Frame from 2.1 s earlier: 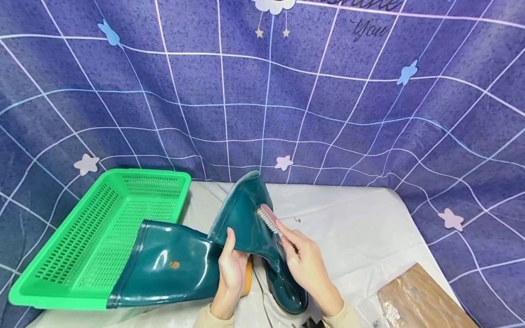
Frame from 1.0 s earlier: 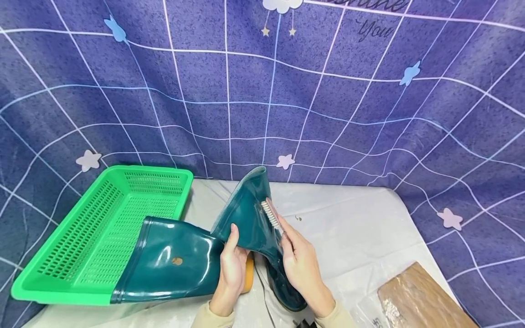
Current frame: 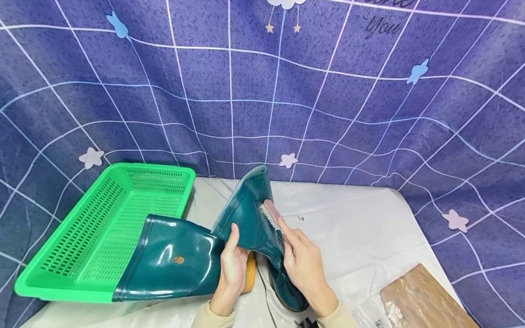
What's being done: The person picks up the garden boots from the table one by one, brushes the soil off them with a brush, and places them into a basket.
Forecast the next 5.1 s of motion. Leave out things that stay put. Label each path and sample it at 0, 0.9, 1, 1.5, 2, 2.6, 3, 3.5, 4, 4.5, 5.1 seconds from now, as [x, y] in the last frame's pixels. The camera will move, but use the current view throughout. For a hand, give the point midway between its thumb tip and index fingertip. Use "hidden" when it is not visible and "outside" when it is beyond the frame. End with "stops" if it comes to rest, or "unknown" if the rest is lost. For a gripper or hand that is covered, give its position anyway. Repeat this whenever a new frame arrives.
pink scrub brush: [273, 220] [274, 221] [278, 222] [281, 222] [270, 223] [274, 223] [275, 222] [282, 220] [290, 217] [300, 218] [283, 220]
right hand: [279, 228] [278, 232] [280, 231] [281, 227] [275, 229] [277, 230] [278, 229] [283, 227] [291, 225] [298, 224] [290, 227]

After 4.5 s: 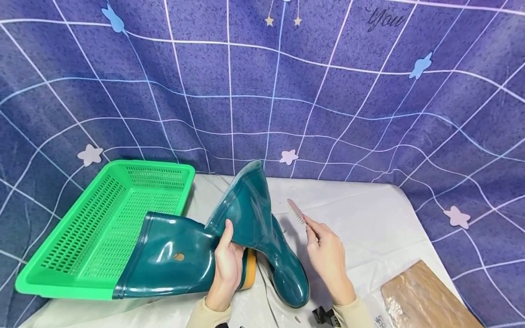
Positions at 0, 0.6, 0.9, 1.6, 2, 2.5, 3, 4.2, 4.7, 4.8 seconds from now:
teal rubber boot: [259, 228] [260, 229] [264, 228] [281, 234] [283, 233] [283, 232] [287, 230] [294, 215] [291, 192] [289, 191]
pink scrub brush: [300, 215] [284, 218] [293, 215] [305, 229] [306, 236] [310, 239] [317, 244] [328, 246] stops
left hand: [227, 212] [230, 213] [244, 220] [263, 197] [272, 194] [273, 196] [277, 197] [272, 196] [264, 185] [263, 185]
right hand: [298, 222] [291, 224] [294, 222] [305, 233] [307, 240] [312, 245] [318, 250] [332, 255] stops

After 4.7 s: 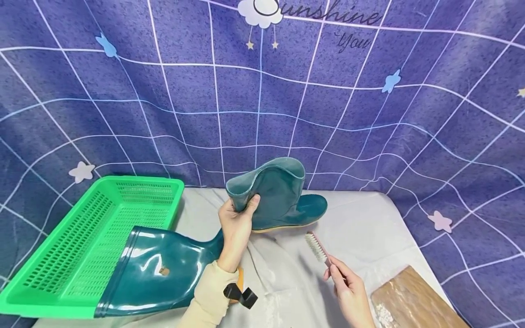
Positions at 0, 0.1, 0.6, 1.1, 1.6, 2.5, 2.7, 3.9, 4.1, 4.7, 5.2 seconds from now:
teal rubber boot: [276, 200] [274, 200] [264, 202] [244, 203] [237, 203] [213, 200] [207, 199] [205, 202] [202, 200] [174, 186] [162, 184]
pink scrub brush: [320, 252] [319, 253] [316, 252] [312, 253] [310, 255] [306, 256] stops
left hand: [251, 194] [250, 194] [244, 199] [226, 198] [218, 198] [190, 193] [184, 189] [177, 192] [176, 189] [149, 179] [135, 178]
right hand: [322, 260] [321, 261] [319, 262] [316, 263] [312, 264] [310, 266] stops

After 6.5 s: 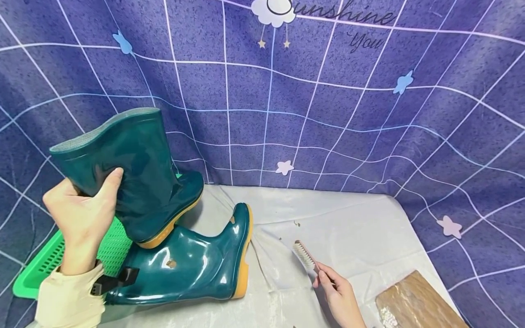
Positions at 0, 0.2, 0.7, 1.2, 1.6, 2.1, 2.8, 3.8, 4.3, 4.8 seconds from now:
teal rubber boot: [135, 180] [130, 181] [113, 179] [100, 184] [91, 187] [86, 199] [80, 212] [90, 223] [89, 222] [86, 225]
left hand: [109, 176] [104, 174] [85, 166] unknown

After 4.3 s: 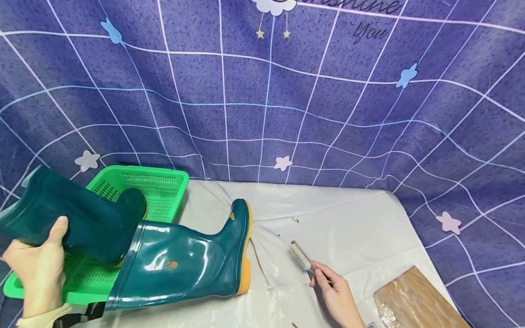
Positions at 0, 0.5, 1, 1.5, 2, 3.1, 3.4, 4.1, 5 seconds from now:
teal rubber boot: [192, 263] [192, 263] [192, 263] [192, 263] [192, 263] [192, 263] [192, 263] [191, 263] [204, 253]

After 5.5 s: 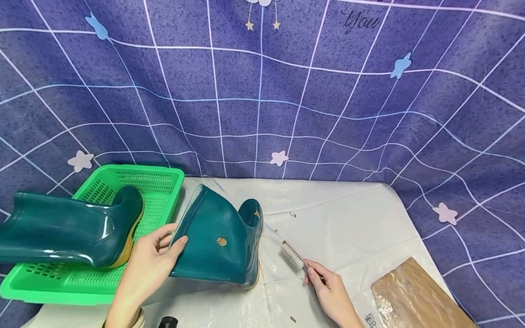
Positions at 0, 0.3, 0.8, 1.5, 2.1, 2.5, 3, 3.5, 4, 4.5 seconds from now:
teal rubber boot: [220, 241] [218, 232] [221, 219] [215, 218] stops
pink scrub brush: [295, 257] [294, 258] [294, 258] [289, 249] [266, 242] [258, 230] [242, 229] [244, 227] [235, 230] [230, 233]
left hand: [180, 229] [186, 214] [199, 201] [190, 209] [197, 210] [205, 215] stops
right hand: [299, 264] [299, 264] [297, 264] [290, 258] [267, 248] [258, 240] [244, 241] [245, 241] [237, 243] [232, 245]

